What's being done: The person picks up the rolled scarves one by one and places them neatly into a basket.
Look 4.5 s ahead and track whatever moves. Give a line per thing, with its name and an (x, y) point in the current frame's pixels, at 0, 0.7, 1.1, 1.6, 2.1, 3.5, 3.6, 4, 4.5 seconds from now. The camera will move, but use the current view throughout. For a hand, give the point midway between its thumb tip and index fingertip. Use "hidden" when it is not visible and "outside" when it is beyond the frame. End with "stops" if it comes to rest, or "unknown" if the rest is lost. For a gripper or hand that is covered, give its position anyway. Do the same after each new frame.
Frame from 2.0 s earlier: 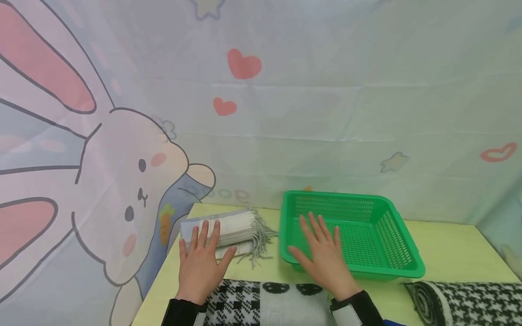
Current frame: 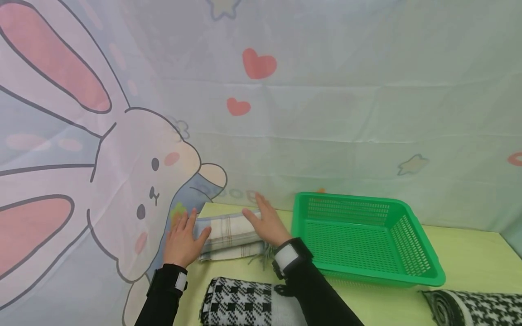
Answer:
pale blue and white plaid fringed scarf: (232, 234) (232, 234) (232, 234) (231, 234) (232, 234) (225, 231) (224, 227) (232, 212) (260, 201)
left hand: (213, 216) (211, 216) (208, 220) (208, 224) (210, 227) (201, 226) (202, 222) (209, 209) (234, 196)
right hand: (259, 199) (271, 200) (275, 205) (275, 213) (276, 216) (263, 215) (262, 212) (273, 199) (303, 191)

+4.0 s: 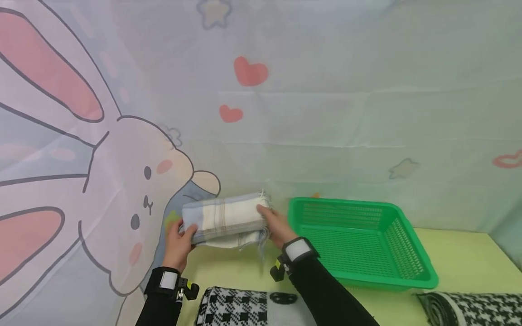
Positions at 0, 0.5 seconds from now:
pale blue and white plaid fringed scarf: (226, 218) (253, 207)
left hand: (203, 216) (228, 203)
right hand: (267, 205) (297, 196)

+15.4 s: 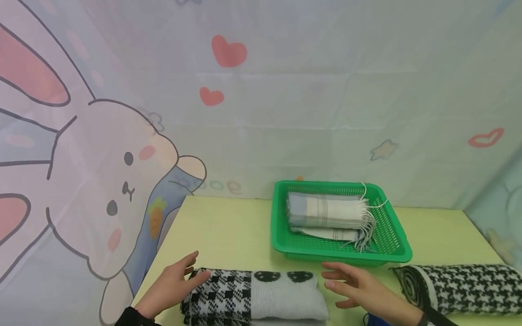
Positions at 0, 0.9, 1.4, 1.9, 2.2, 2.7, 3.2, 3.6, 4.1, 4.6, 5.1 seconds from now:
left hand: (217, 254) (211, 265) (211, 270) (211, 272) (211, 273) (212, 271) (209, 273) (209, 274) (214, 270) (213, 268) (205, 269)
right hand: (328, 262) (324, 270) (323, 274) (324, 279) (322, 281) (321, 282) (321, 282) (321, 282) (321, 282) (322, 280) (325, 275)

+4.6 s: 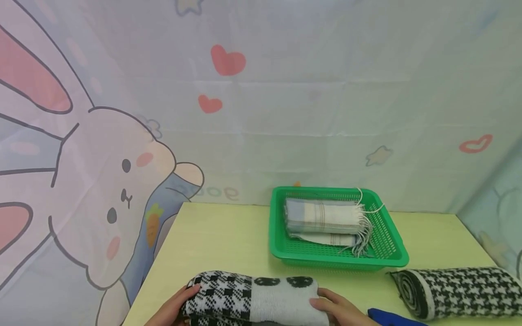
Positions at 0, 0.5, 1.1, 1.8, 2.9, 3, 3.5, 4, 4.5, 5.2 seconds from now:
black and white checked panda scarf: (254, 302) (256, 299) (262, 292) (276, 283) (297, 260) (299, 258) (309, 249) (318, 244) (322, 242) (326, 241)
left hand: (211, 275) (203, 276) (211, 262) (220, 249) (240, 227) (242, 225) (251, 218) (261, 214) (268, 213) (276, 211)
right hand: (321, 285) (324, 281) (331, 275) (345, 261) (365, 241) (367, 239) (374, 231) (380, 228) (383, 226) (385, 223)

